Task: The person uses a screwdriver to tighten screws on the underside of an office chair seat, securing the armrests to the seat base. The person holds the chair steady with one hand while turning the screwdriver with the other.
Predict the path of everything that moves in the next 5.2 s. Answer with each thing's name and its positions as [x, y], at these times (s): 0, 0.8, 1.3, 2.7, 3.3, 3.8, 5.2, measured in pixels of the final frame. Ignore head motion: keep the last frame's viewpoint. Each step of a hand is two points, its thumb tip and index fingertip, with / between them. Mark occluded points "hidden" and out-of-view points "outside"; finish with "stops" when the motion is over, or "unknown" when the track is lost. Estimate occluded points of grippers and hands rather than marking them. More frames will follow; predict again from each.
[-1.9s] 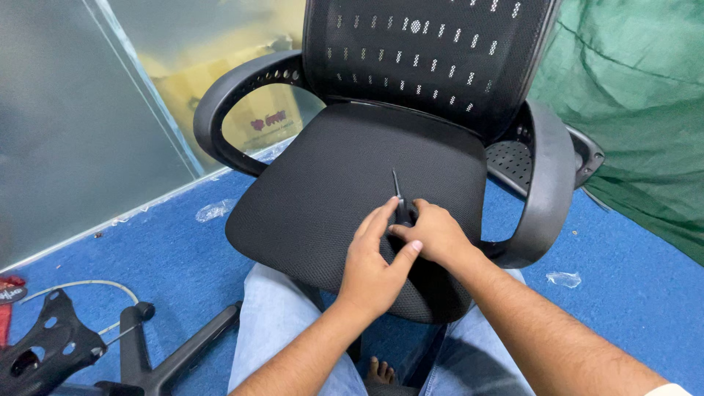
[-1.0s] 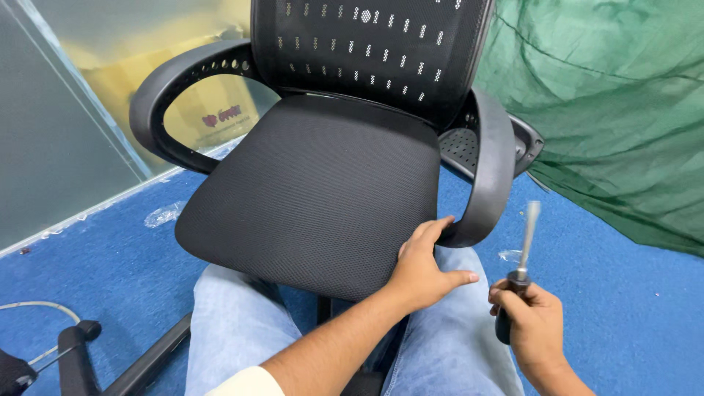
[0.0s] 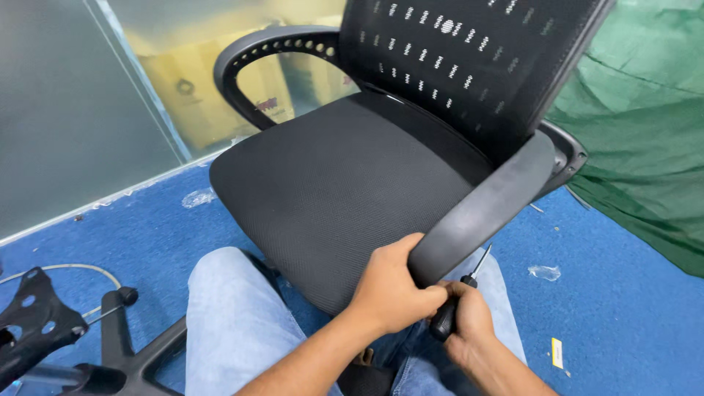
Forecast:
black-handled screwdriver: [463, 288] [429, 303] [415, 308] [359, 333] [356, 316] [368, 307] [367, 314]
black office chair: [391, 148] [390, 153] [374, 162] [361, 186] [359, 176] stops
left hand: [440, 286]/[434, 262] [199, 201]/[201, 188] [209, 206]/[231, 212] [276, 215]/[266, 202] [277, 216]/[263, 201] [281, 218]/[260, 203] [282, 214]/[269, 201]
right hand: [445, 285]/[436, 283] [413, 305]/[411, 304] [421, 341]/[418, 340] [373, 335]/[347, 344] [375, 312]/[341, 328] [389, 301]/[358, 321] [389, 315]/[368, 321]

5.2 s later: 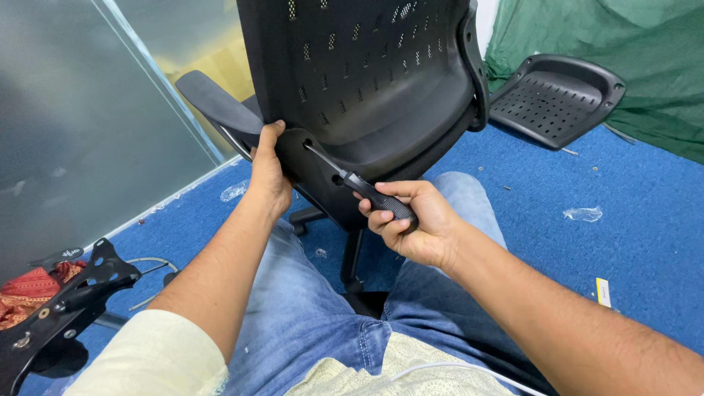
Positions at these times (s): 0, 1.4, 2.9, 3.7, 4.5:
left hand: [280, 123]/[275, 133] [283, 124]/[276, 134] [285, 124]/[279, 136] [288, 125]/[264, 149] [291, 124]/[264, 150]
right hand: [380, 184]/[363, 195] [370, 178]/[370, 197] [382, 181]/[375, 184] [387, 179]/[370, 185] [384, 182]/[388, 204]

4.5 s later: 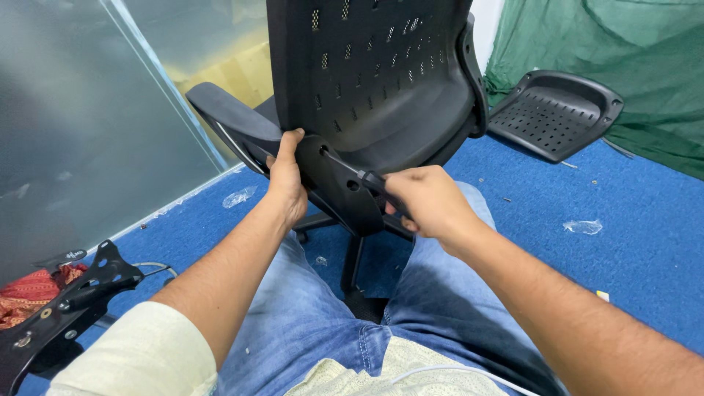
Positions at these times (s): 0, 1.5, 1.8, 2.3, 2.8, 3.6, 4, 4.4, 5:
black-handled screwdriver: [372, 181] [377, 182] [375, 181] [383, 183] [378, 178] [382, 181] [384, 186] [387, 180] [388, 183]
right hand: [391, 188]/[394, 209] [389, 180]/[388, 191] [388, 190]/[383, 188] [399, 177]/[386, 192] [395, 185]/[388, 177] [392, 194]/[394, 200] [404, 184]/[399, 199] [405, 179]/[402, 187] [405, 182]/[401, 193]

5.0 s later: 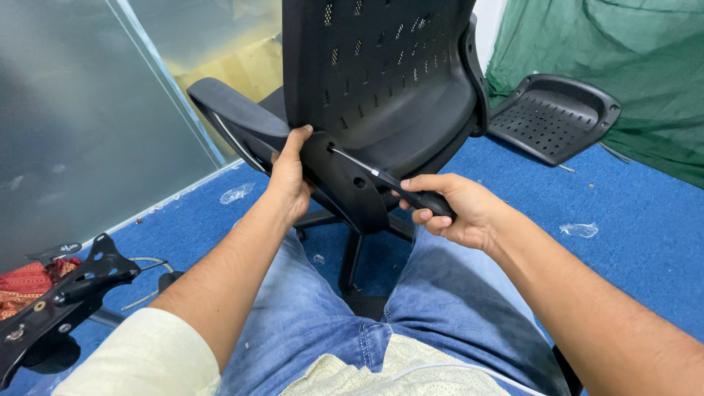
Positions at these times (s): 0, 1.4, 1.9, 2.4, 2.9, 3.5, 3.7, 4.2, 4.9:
right hand: [407, 182]/[403, 193] [403, 190]/[400, 203] [403, 185]/[403, 192] [396, 193]/[392, 198] [389, 184]/[391, 171] [415, 182]/[402, 194] [402, 181]/[403, 192] [407, 193]/[390, 194] [399, 186]/[399, 191]

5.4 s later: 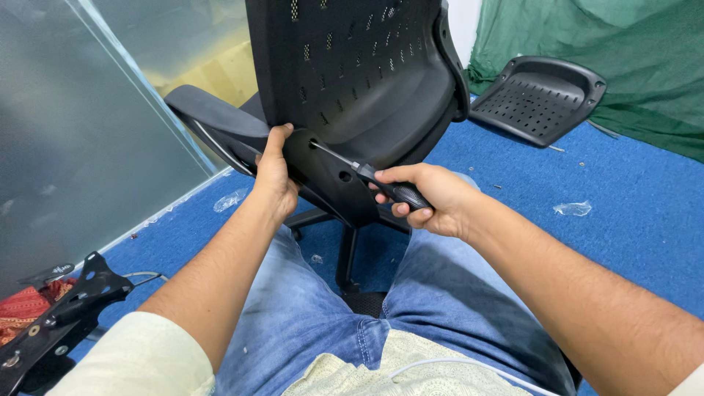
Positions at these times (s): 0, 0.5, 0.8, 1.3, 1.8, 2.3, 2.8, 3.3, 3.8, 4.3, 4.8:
left hand: [289, 127]/[276, 147] [289, 126]/[279, 145] [289, 126]/[269, 151] [290, 125]/[263, 151] [285, 128]/[284, 141] [287, 128]/[267, 152] [288, 126]/[266, 152] [285, 127]/[261, 153] [286, 126]/[273, 144] [286, 125]/[265, 151] [283, 126]/[272, 144]
right hand: [381, 174]/[379, 189] [381, 179]/[378, 194] [381, 180]/[378, 194] [378, 177]/[376, 190] [385, 175]/[393, 189] [382, 178]/[380, 190] [390, 187]/[367, 179] [376, 195]/[374, 183] [386, 182]/[380, 194] [382, 177]/[375, 191] [390, 178]/[377, 179]

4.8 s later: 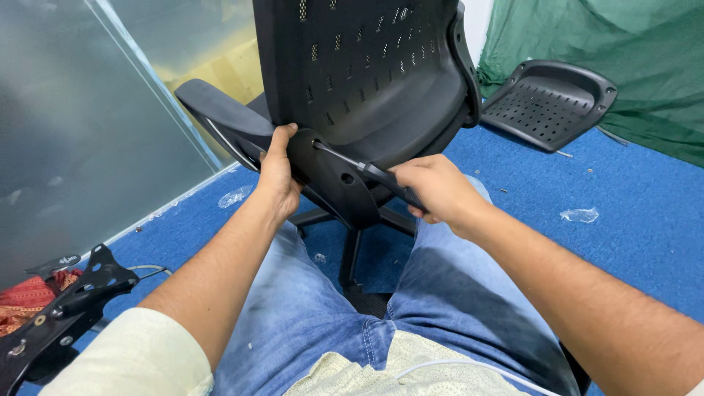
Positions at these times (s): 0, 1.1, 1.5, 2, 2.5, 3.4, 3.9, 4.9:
left hand: [292, 126]/[280, 143] [289, 124]/[286, 138] [288, 122]/[289, 142] [291, 123]/[308, 132] stops
right hand: [397, 181]/[384, 181] [382, 183]/[376, 169] [371, 184]/[371, 196] [383, 185]/[375, 196] [384, 174]/[378, 189] [378, 177]/[368, 190] [396, 181]/[378, 176] [397, 175]/[383, 188]

